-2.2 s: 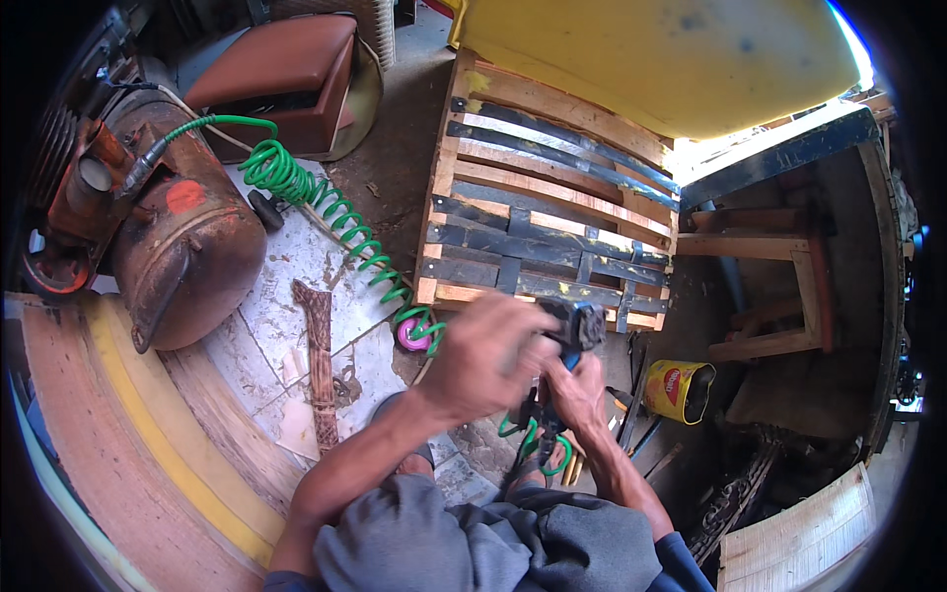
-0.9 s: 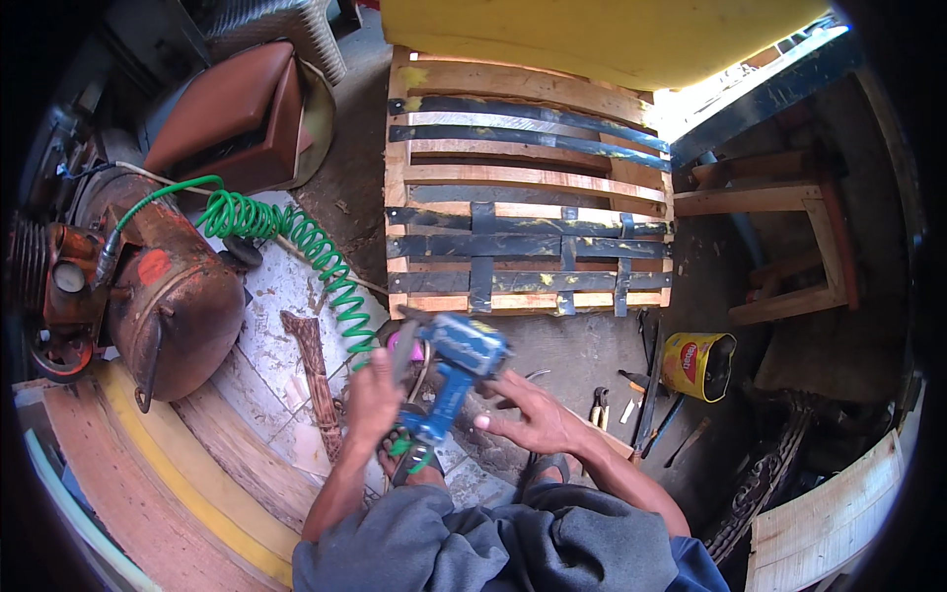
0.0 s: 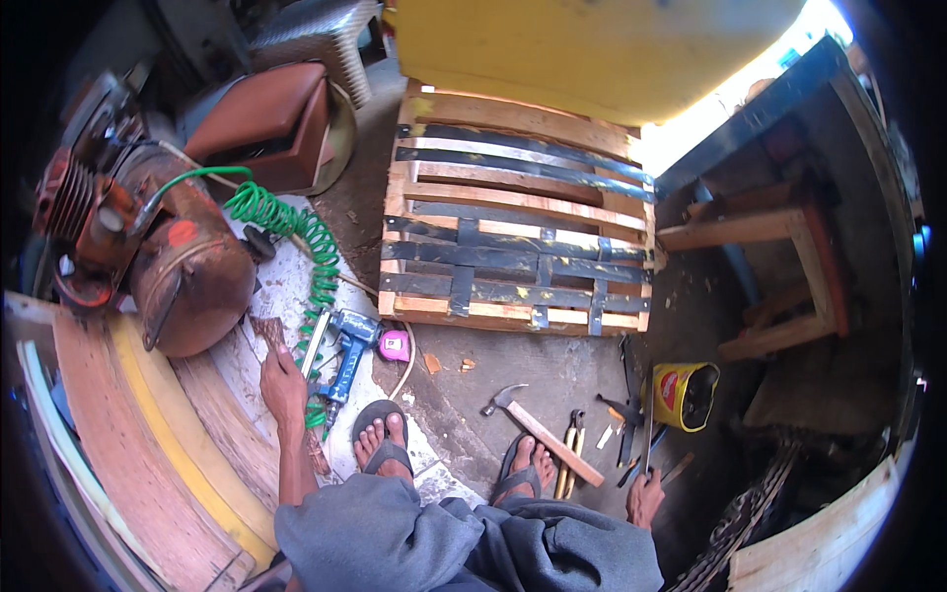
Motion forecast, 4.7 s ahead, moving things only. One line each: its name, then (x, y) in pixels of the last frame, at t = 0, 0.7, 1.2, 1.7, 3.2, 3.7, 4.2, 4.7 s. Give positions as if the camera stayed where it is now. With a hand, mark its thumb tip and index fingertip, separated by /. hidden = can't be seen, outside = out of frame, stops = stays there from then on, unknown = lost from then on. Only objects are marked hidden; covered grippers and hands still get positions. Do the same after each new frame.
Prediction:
long knife with wooden handle: (648, 437) (585, 243) (549, 276) (557, 262) (526, 287) (535, 301) (546, 297) (654, 313)
left hand: (281, 345)/(283, 356) (572, 322)/(536, 243) (547, 332)/(522, 264) (560, 328)/(532, 259) (539, 342)/(518, 285) (552, 348)/(529, 287) (563, 346)/(538, 286) (494, 289)/(482, 253)
right hand: (640, 476)/(648, 469) (587, 257)/(596, 252) (563, 286)/(560, 281) (574, 281)/(574, 277) (546, 308)/(540, 302) (564, 312)/(558, 301) (571, 308)/(567, 301) (692, 319)/(683, 305)

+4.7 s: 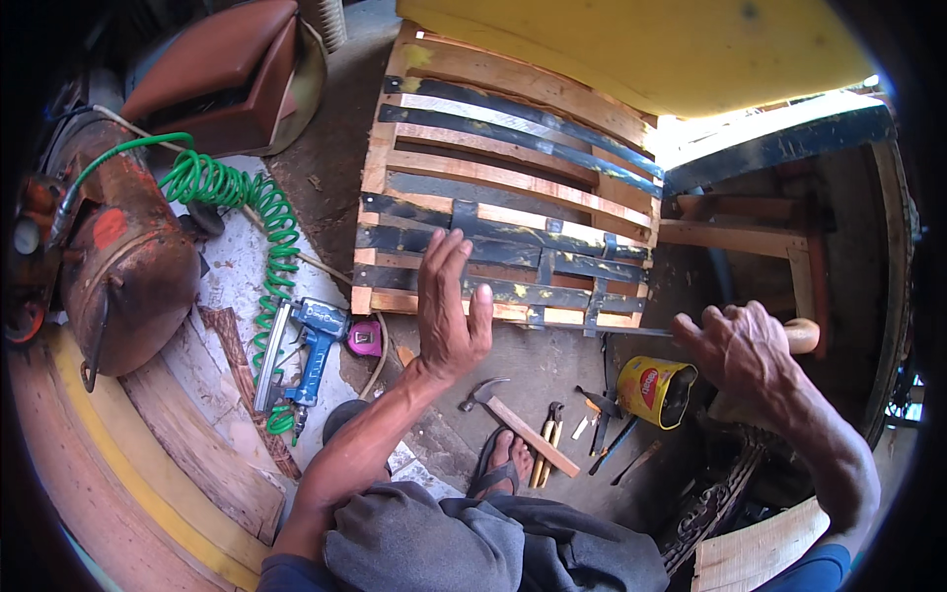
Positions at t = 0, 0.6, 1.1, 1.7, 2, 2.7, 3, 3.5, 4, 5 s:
long knife with wooden handle: (663, 333) (600, 313) (650, 320) (625, 321) (637, 315) (695, 328) (664, 329) (685, 330) (686, 330) (703, 443)
left hand: (492, 294)/(480, 249) (597, 348)/(590, 283) (655, 362)/(647, 290) (620, 359)/(618, 293) (628, 360)/(630, 293) (652, 401)/(674, 354) (643, 396)/(653, 333) (651, 402)/(674, 342) (645, 404)/(672, 343) (595, 353)/(609, 327)
right hand: (700, 344)/(693, 329) (622, 334)/(624, 326) (669, 344)/(661, 324) (636, 331)/(631, 320) (648, 329)/(646, 317) (730, 353)/(724, 335) (693, 336)/(689, 327) (706, 335)/(696, 323) (705, 333)/(689, 320) (709, 459)/(719, 463)

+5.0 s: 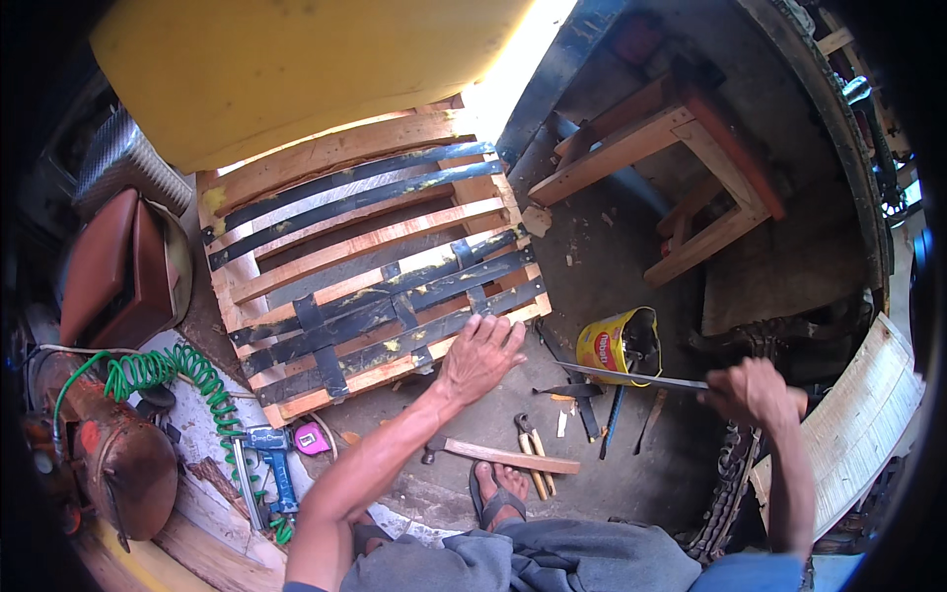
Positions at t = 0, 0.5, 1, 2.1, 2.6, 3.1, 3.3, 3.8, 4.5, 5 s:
long knife with wooden handle: (673, 382) (581, 467) (589, 473) (582, 457) stops
black rubber strip: (568, 391) (568, 391) (568, 391) (508, 398) (418, 417) (354, 387) (347, 385) (331, 279) (329, 196) (335, 209)
left hand: (511, 352)/(509, 321) (501, 336)/(493, 331) (510, 492)/(516, 468) (473, 433)/(464, 411) (418, 421)/(416, 412) (344, 379)/(344, 377) (336, 380)/(335, 370) (337, 283)/(324, 269) (340, 199)/(334, 193) (343, 205)/(337, 200)
right hand: (696, 389)/(713, 385) (587, 506)/(585, 509) (593, 503)/(611, 487) (504, 401)/(496, 396) (473, 426)/(470, 413) (466, 452)/(465, 433) (465, 452)/(465, 433) (465, 453)/(465, 434) (467, 457)/(467, 437) (479, 456)/(478, 440)

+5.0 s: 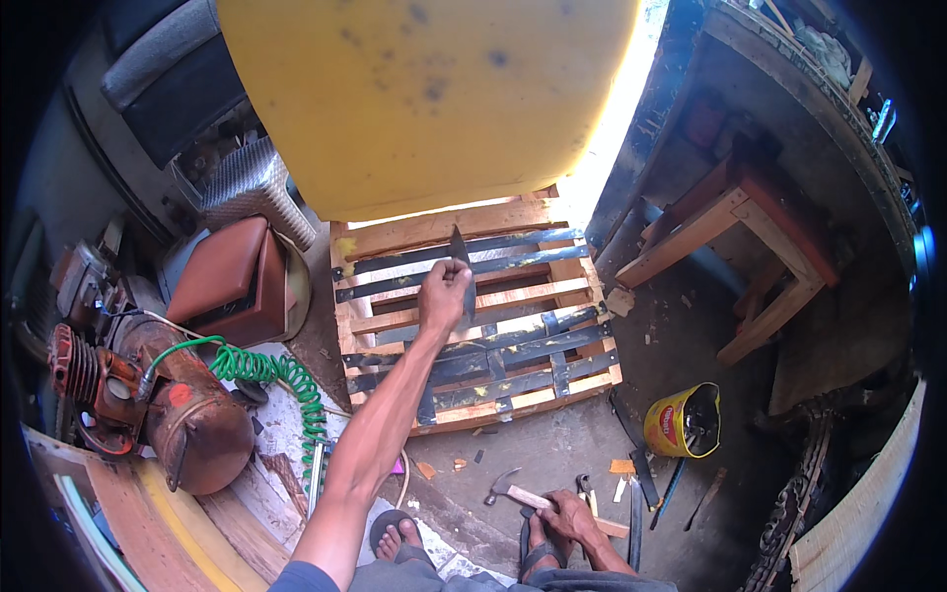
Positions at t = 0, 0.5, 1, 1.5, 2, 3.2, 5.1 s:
blue pneumatic staple gun: (356, 475) (356, 475) (356, 475) (356, 475) (356, 475) hidden (499, 326)
green coiled air hose: (296, 379) (296, 379) (296, 379) (296, 379) (296, 379) (296, 379) (386, 453)
black rubber strip: (463, 274) (461, 281) (468, 293) (465, 276) (460, 284) (464, 258) (459, 259)
left hand: (469, 272)/(465, 267) (464, 266)/(464, 278) (469, 286)/(470, 291) (465, 288)/(470, 296) (459, 285)/(468, 294) (471, 295)/(471, 286) (478, 309)/(479, 294)
right hand: (542, 512)/(545, 498) (542, 511)/(546, 499) (534, 433)/(535, 415) (452, 234)/(476, 246) (461, 247)/(474, 254) (462, 229)/(475, 217) (504, 343)/(513, 340)

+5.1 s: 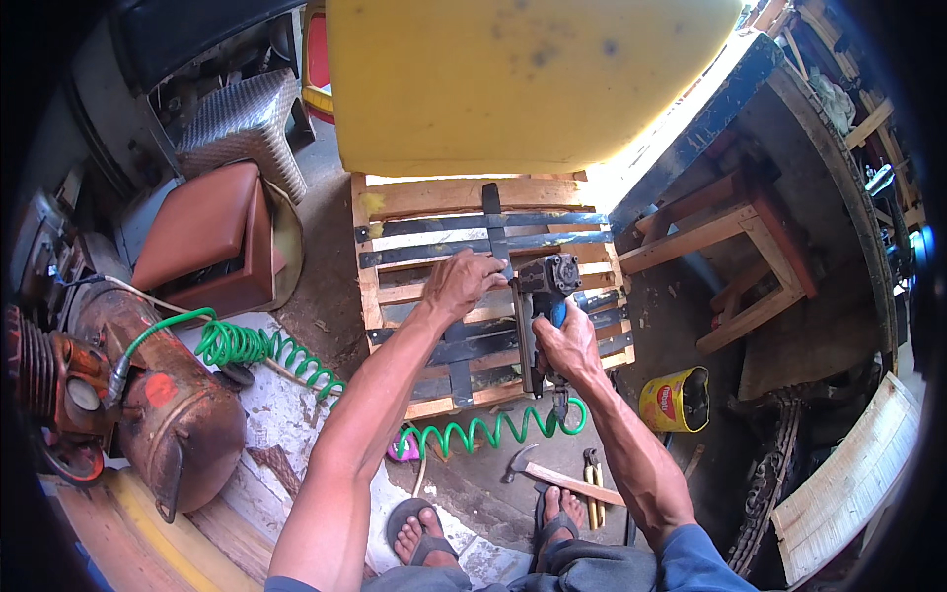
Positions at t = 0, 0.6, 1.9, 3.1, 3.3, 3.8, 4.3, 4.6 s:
blue pneumatic staple gun: (549, 303) (553, 292) (574, 274) (542, 208) (533, 205) (541, 205) stops
green coiled air hose: (414, 441) (422, 437) (434, 435) stops
black rubber strip: (494, 229) (495, 227) (500, 234) (504, 243) (502, 239) (502, 237) (503, 244) (509, 244)
left hand: (505, 283)/(504, 267) (509, 277)/(508, 266) (488, 233)/(486, 221) (502, 189)/(487, 185) (505, 176)/(490, 178) (503, 191)/(491, 185) (501, 188)/(487, 172) (504, 183)/(493, 185)
right hand: (541, 320)/(545, 317) (544, 309)/(549, 308) (565, 292)/(561, 292) (535, 225)/(535, 231) stops

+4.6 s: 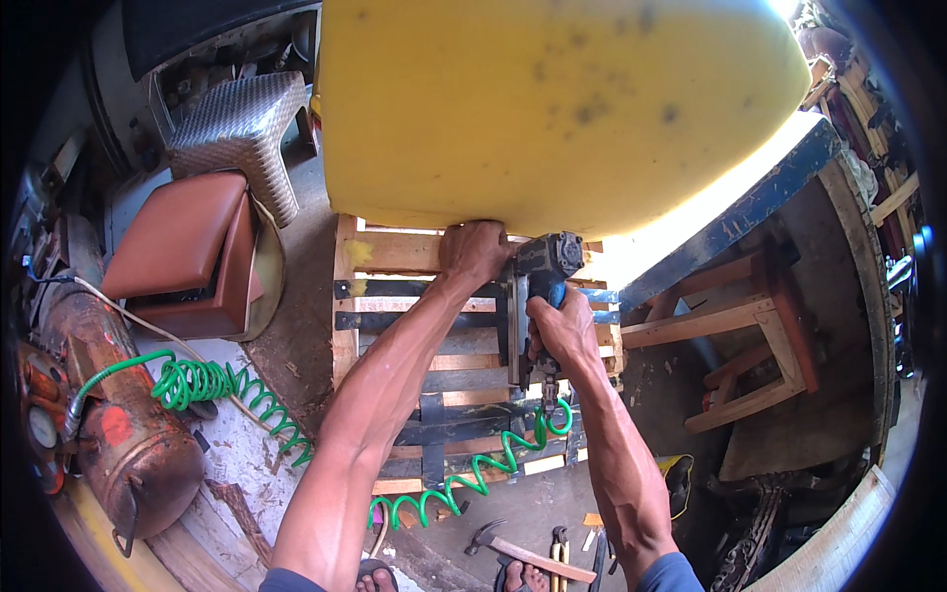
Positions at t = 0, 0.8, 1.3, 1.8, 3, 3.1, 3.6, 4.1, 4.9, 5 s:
blue pneumatic staple gun: (546, 284) (533, 273) (554, 314) (500, 552) (491, 530) stops
green coiled air hose: (397, 511) (388, 508) (394, 509) (362, 527) (308, 471) stops
black rubber strip: hidden hidden hidden (616, 531) (616, 531) (616, 531) (616, 531) (616, 531) (614, 527) (636, 528)
left hand: (506, 242)/(493, 242) (507, 229)/(494, 229) (497, 223)/(486, 228) (493, 358)/(494, 346) (518, 509)/(533, 463) (517, 511)/(529, 464) (508, 494)/(512, 479) (487, 478)/(488, 451) (520, 472)/(510, 442) (516, 487)/(500, 457)
right hand: (532, 302)/(532, 302) (528, 293)/(528, 311) (546, 342)/(545, 361) (480, 554)/(468, 550) (524, 551)/(524, 539) (520, 550)/(520, 539) (519, 551)/(516, 541) (545, 552)/(543, 542) (613, 529)/(617, 518) (630, 534)/(637, 520)

